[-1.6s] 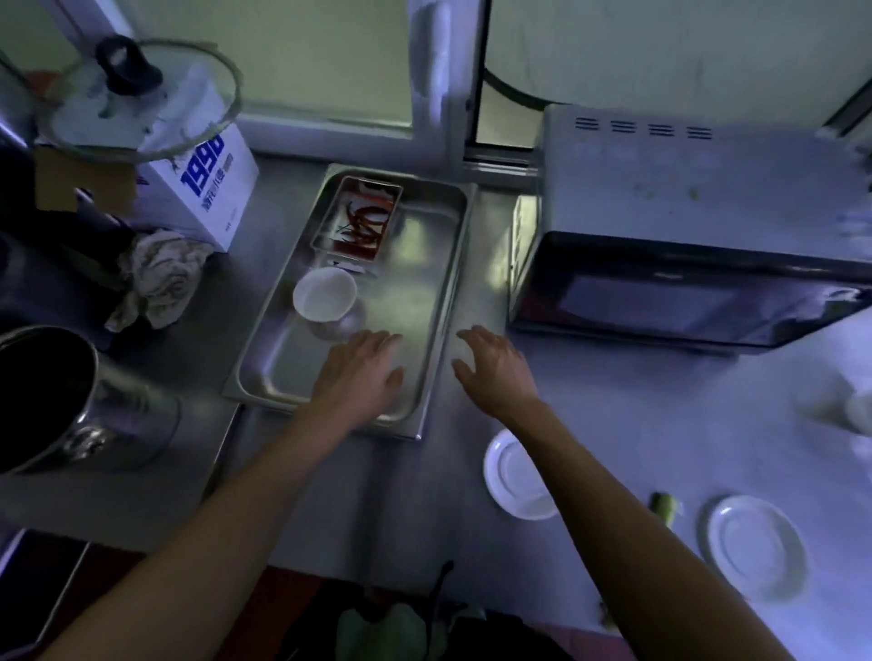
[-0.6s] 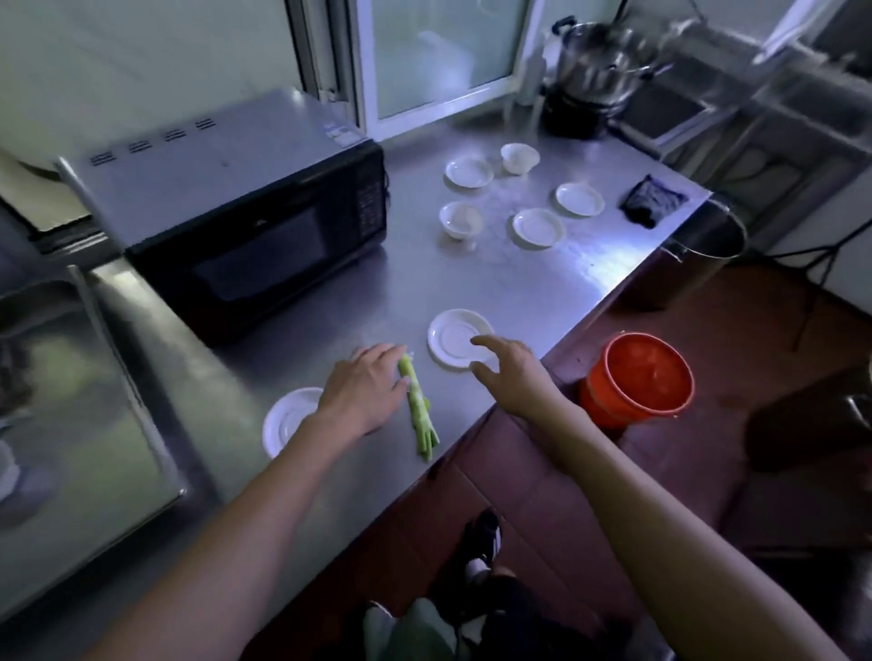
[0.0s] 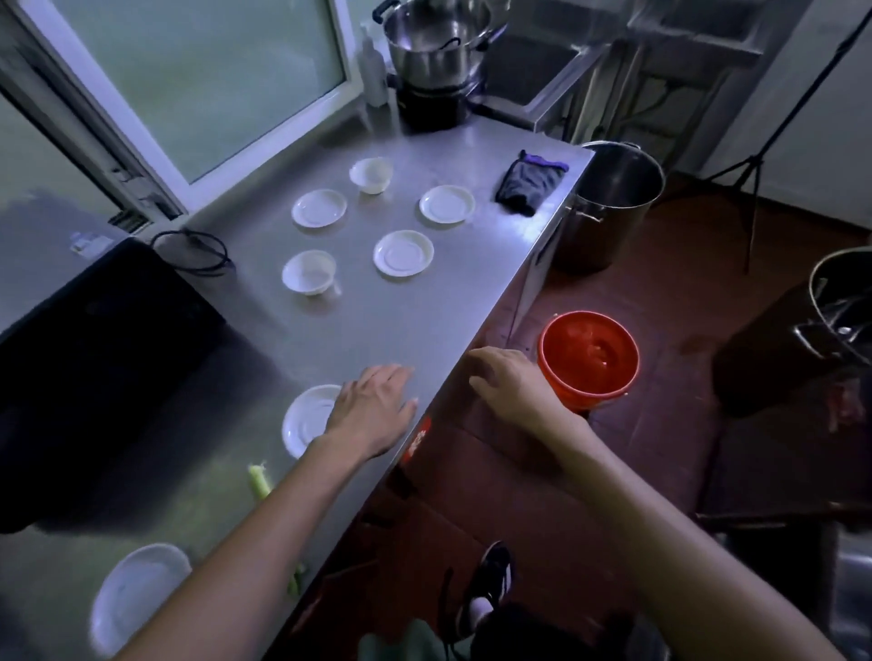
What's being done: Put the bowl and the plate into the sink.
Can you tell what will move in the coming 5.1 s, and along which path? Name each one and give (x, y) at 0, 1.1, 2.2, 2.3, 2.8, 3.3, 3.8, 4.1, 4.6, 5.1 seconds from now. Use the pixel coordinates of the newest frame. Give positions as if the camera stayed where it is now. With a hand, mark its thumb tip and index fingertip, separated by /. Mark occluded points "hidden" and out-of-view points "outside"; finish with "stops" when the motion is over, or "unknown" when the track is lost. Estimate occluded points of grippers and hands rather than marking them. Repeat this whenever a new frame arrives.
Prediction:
small white bowl: (309, 273) (309, 273) (328, 228) (332, 220) (341, 203) (330, 212) (306, 293) (317, 391) outside outside
small white bowl: (371, 174) (371, 174) (371, 174) (371, 174) (372, 177) (366, 182) (350, 228) (346, 306) (316, 497) outside
left hand: (414, 394)/(409, 362) (337, 287)/(312, 261) (358, 224)/(326, 203) (362, 216)/(330, 194) (370, 200)/(341, 179) (362, 209)/(328, 187) (347, 279)/(296, 261) (359, 365)/(295, 354) (364, 592)/(261, 649) outside
right hand: (475, 380)/(473, 352) (383, 274)/(375, 259) (370, 205)/(358, 195) (373, 199)/(359, 187) (362, 194)/(350, 164) (359, 199)/(344, 171) (348, 258)/(315, 226) (357, 340)/(307, 306) (358, 548)/(262, 534) outside

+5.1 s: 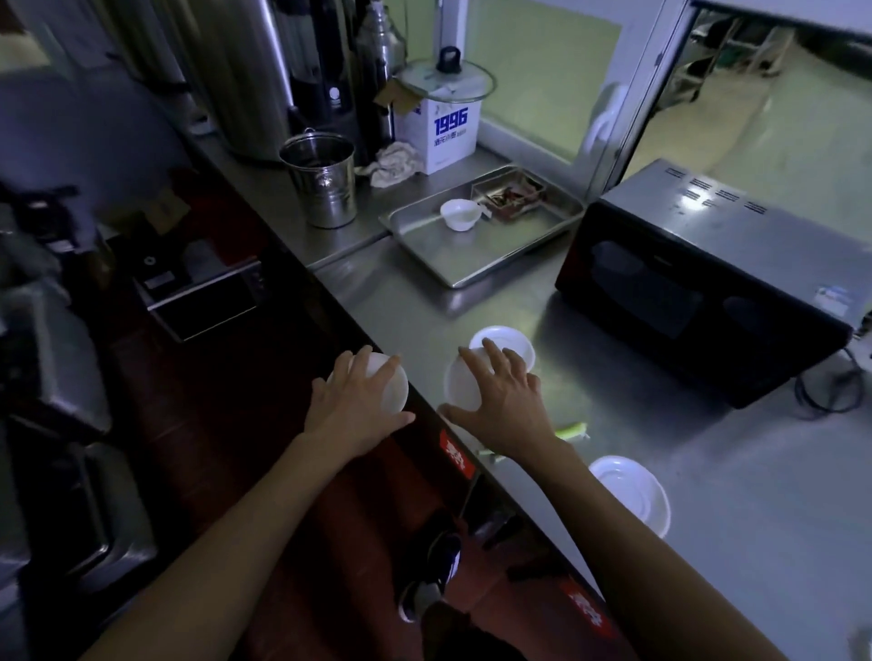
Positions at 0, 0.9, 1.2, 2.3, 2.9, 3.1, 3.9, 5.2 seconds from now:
small white bowl: (373, 384) (435, 243) (439, 217) (463, 205) (460, 207) (458, 201) hidden hidden
small white bowl: (478, 380) (509, 254) (501, 240) (503, 224) (497, 225) (488, 212) (461, 215) (460, 213)
left hand: (415, 413)/(396, 351) (455, 270)/(456, 233) (450, 240)/(462, 210) (467, 228)/(486, 203) (462, 227)/(478, 201) (449, 204)/(461, 187) (433, 195)/(437, 189) (467, 268)/(486, 261)
right hand: (441, 408)/(465, 347) (481, 260)/(507, 232) (473, 240)/(502, 220) (477, 217)/(509, 207) (471, 217)/(503, 207) (461, 206)/(491, 193) (437, 213)/(460, 199) (490, 289)/(507, 286)

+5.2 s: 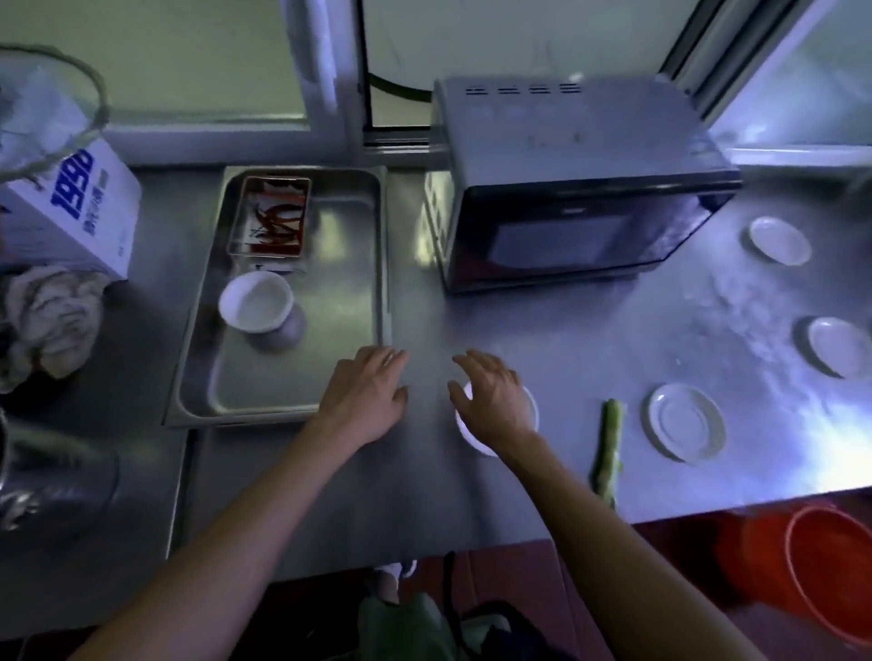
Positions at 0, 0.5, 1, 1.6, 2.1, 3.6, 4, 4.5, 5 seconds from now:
small white plate: (496, 416) (496, 416) (496, 416) (496, 416) (511, 407) (627, 408) (574, 386) (410, 368) (314, 353)
small white plate: (685, 423) (685, 423) (685, 423) (685, 423) (685, 423) (681, 399) (639, 372) (509, 351) (419, 334)
left hand: (403, 389)/(403, 353) (533, 513)/(536, 465) (543, 511)/(544, 456) (529, 461)/(516, 385) (538, 451)/(531, 376) (662, 455)/(640, 375) (610, 431)/(582, 351) (453, 409)/(416, 329) (357, 384)/(320, 315)
right hand: (455, 385)/(457, 360) (606, 513)/(606, 480) (619, 529)/(615, 495) (561, 455)/(556, 429) (578, 440)/(571, 415) (673, 432)/(675, 366) (625, 411)/(627, 339) (485, 396)/(494, 316) (392, 383)/(398, 300)

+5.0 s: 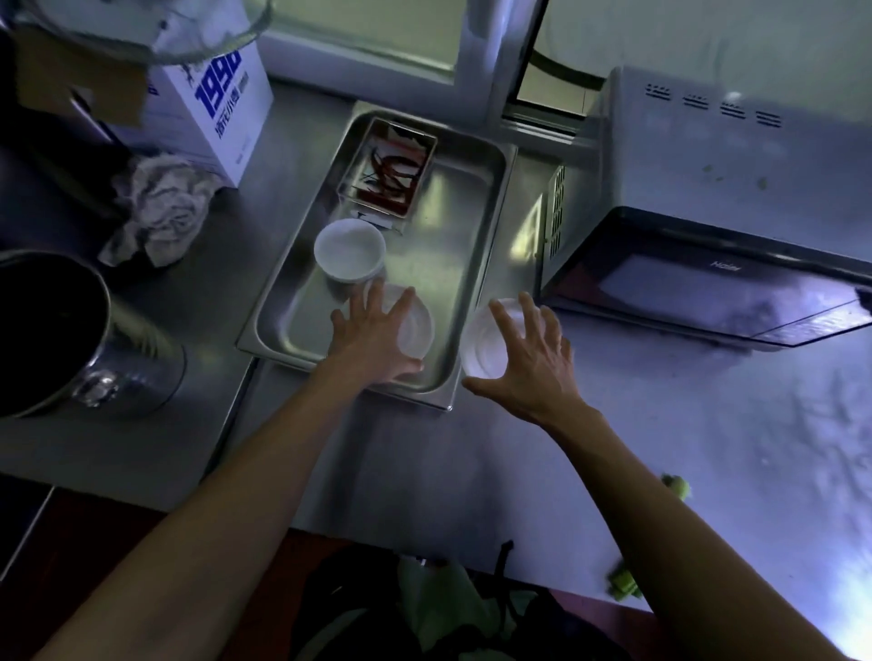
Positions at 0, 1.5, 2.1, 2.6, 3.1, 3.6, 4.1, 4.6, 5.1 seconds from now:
small white plate: (504, 342) (407, 311) (401, 324) stops
left hand: (423, 369)/(409, 288) (337, 321)/(332, 289) (341, 312)/(341, 284) (384, 326)/(381, 292) (517, 398)/(518, 366) (709, 596)/(711, 539) outside outside outside
right hand: (463, 385)/(497, 302) (376, 348)/(395, 275) (374, 358)/(390, 292) (427, 333)/(441, 290) (576, 439)/(593, 405) outside/(792, 622) outside outside outside

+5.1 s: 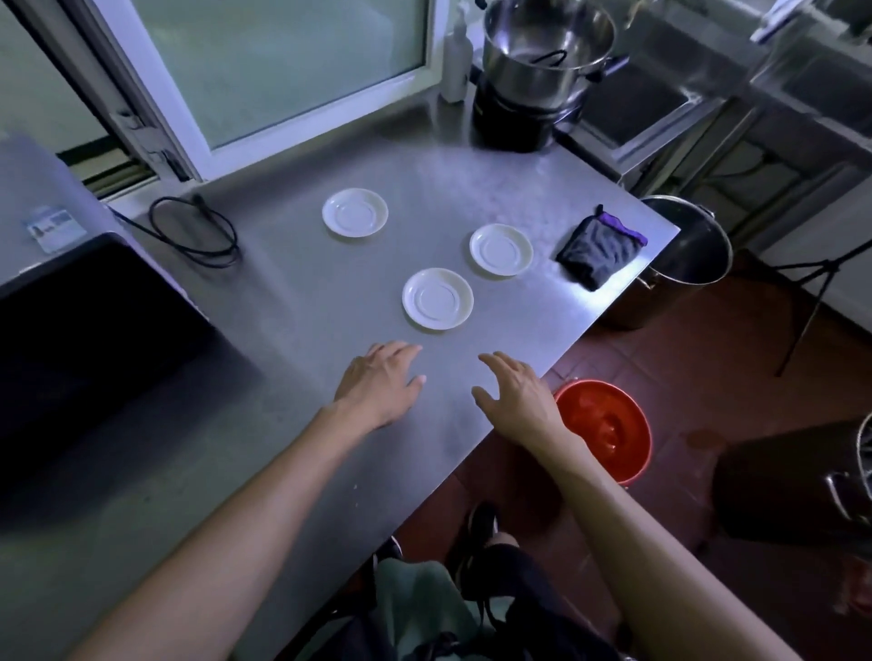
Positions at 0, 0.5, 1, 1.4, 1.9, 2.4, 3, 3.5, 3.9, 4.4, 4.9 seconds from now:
small white plate: (437, 298) (437, 298) (440, 294) (438, 286) (426, 304) (368, 406) outside outside outside outside outside
small white plate: (501, 249) (501, 249) (501, 249) (498, 251) (483, 258) (417, 323) (293, 585) outside outside outside outside
left hand: (420, 372)/(414, 339) (475, 312)/(458, 263) (479, 311)/(450, 264) (477, 299)/(446, 253) (469, 308)/(432, 267) (422, 395)/(361, 361) outside outside outside outside outside
right hand: (475, 387)/(484, 353) (507, 299)/(507, 271) (495, 282)/(489, 256) (480, 272)/(481, 230) (468, 281)/(461, 237) (418, 366)/(385, 310) (322, 658)/(225, 605) outside outside outside outside

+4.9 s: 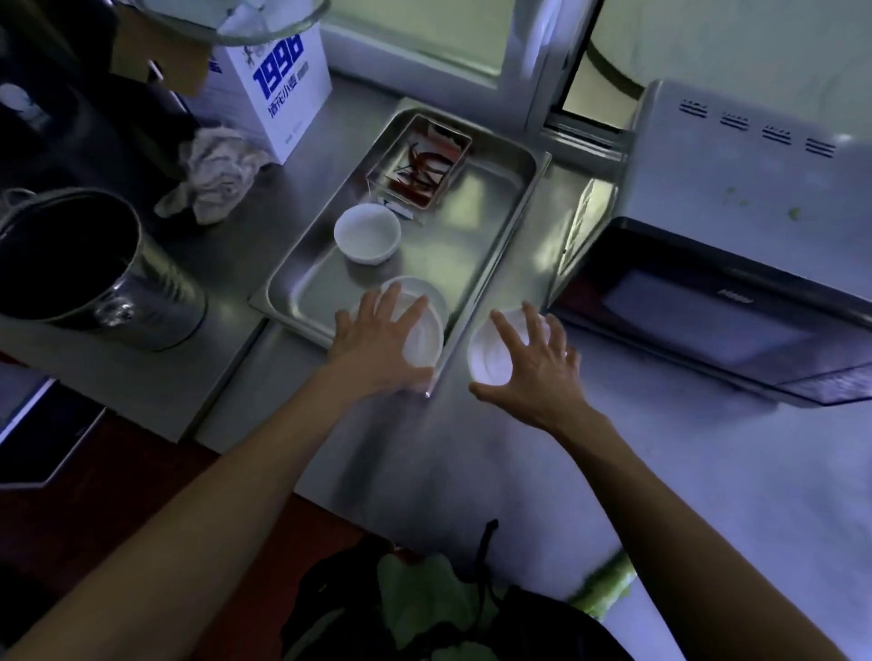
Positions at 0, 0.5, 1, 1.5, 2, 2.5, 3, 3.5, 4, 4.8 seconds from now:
small white plate: (399, 335) (415, 319) (415, 325) (406, 325) (406, 325) hidden hidden hidden hidden hidden
small white plate: (511, 350) (493, 324) (494, 316) (471, 303) (411, 295) (405, 310) (404, 310) (404, 310) (404, 310) hidden
left hand: (434, 373)/(422, 293) (431, 348)/(444, 281) (429, 346)/(444, 288) (412, 330)/(414, 286) (351, 311)/(351, 273) (343, 306)/(345, 275) (343, 306)/(344, 271) (411, 359)/(420, 325) (603, 622)/(624, 559) outside
right hand: (471, 388)/(498, 311) (445, 348)/(494, 286) (449, 339)/(498, 283) (426, 328)/(472, 268) (372, 320)/(406, 262) (368, 331)/(399, 277) (374, 317)/(400, 281) (460, 369)/(476, 344) outside outside

